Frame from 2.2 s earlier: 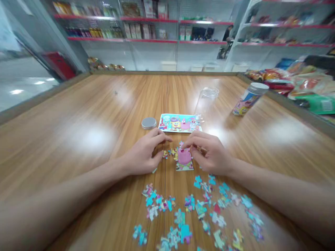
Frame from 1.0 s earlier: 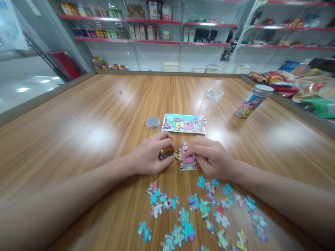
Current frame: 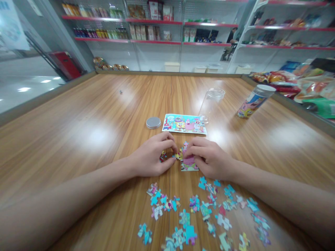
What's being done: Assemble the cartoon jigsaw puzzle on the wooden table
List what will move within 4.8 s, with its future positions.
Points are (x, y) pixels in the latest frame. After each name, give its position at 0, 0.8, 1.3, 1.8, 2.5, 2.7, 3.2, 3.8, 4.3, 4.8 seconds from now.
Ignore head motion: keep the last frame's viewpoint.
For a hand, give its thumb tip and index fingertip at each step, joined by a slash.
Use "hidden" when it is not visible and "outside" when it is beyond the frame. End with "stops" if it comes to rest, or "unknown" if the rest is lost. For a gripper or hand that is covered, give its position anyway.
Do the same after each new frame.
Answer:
yellow jigsaw piece: (177, 157) (179, 164) (177, 161) (178, 151) (176, 152) (172, 151) hidden hidden hidden hidden
turquoise and yellow jigsaw piece: hidden hidden hidden hidden (200, 153) (200, 153) (197, 150) (187, 149) (181, 150) (181, 152)
left hand: (174, 159)/(178, 155) (176, 169)/(181, 164) (172, 162)/(176, 159) (175, 151)/(178, 149) (173, 152)/(175, 150) (170, 151)/(171, 150) (174, 160)/(182, 158) (175, 159)/(183, 158) (177, 156)/(180, 155) (179, 156)/(179, 158)
right hand: (195, 156)/(185, 159) (194, 157)/(185, 160) (192, 157)/(184, 159) (192, 157)/(185, 160) (210, 141)/(199, 145) (211, 140)/(203, 143) (200, 153)/(200, 149) (192, 150)/(187, 147) (195, 154)/(187, 151) (194, 154)/(186, 151)

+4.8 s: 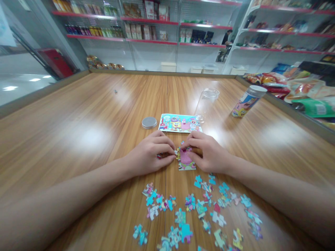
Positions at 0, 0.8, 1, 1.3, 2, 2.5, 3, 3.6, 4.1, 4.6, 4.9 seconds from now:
left hand: (175, 156)/(175, 158) (169, 151)/(177, 148) (169, 151)/(178, 149) (184, 166)/(189, 161) (189, 168)/(192, 167) (187, 171)/(185, 171) (187, 176)/(178, 186) (181, 188)/(175, 197) (186, 194)/(178, 200) (182, 183)/(172, 189) (179, 187)/(171, 192)
right hand: (190, 153)/(182, 150) (190, 143)/(185, 142) (200, 136)/(189, 133) (190, 168)/(177, 131) (199, 183)/(173, 128) (199, 185)/(172, 130) (200, 192)/(169, 130) (201, 208)/(166, 131) (200, 209)/(167, 132) (186, 194)/(164, 133) (192, 202)/(164, 131)

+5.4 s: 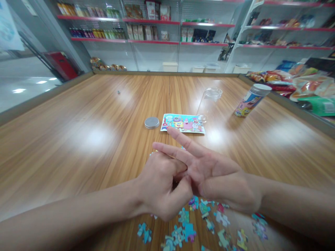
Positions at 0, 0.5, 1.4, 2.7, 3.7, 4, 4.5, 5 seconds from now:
left hand: (185, 182)/(178, 190) (183, 180)/(180, 184) (188, 150)/(190, 145) (187, 157)/(189, 158) (175, 144)/(176, 144) (163, 131)/(163, 130) (164, 142)/(166, 143) (166, 152)/(167, 149)
right hand: (204, 203)/(168, 129) (191, 194)/(166, 131) (220, 162)/(183, 111) (228, 160)/(179, 121) (204, 142)/(190, 111) (208, 129)/(205, 114) (209, 133)/(200, 126) (212, 134)/(204, 136)

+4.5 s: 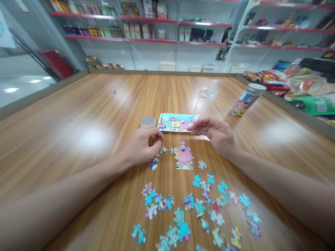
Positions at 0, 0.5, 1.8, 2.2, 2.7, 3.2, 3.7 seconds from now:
yellow jigsaw piece: (164, 149) (165, 151) (173, 157) (173, 158) (171, 158) (164, 170) (164, 170)
multicolored jigsaw piece: hidden hidden hidden hidden (159, 154) (162, 151) (166, 153)
left hand: (160, 141)/(162, 142) (162, 152)/(163, 149) (169, 161)/(170, 158) (169, 160)/(168, 157) (157, 156)/(159, 153) (162, 154)/(160, 152) (165, 156)/(165, 152)
right hand: (205, 133)/(196, 126) (208, 134)/(200, 136) (201, 150)/(187, 157) (204, 141)/(191, 146) (189, 166)/(172, 162) (182, 155)/(177, 149) (182, 154)/(176, 148)

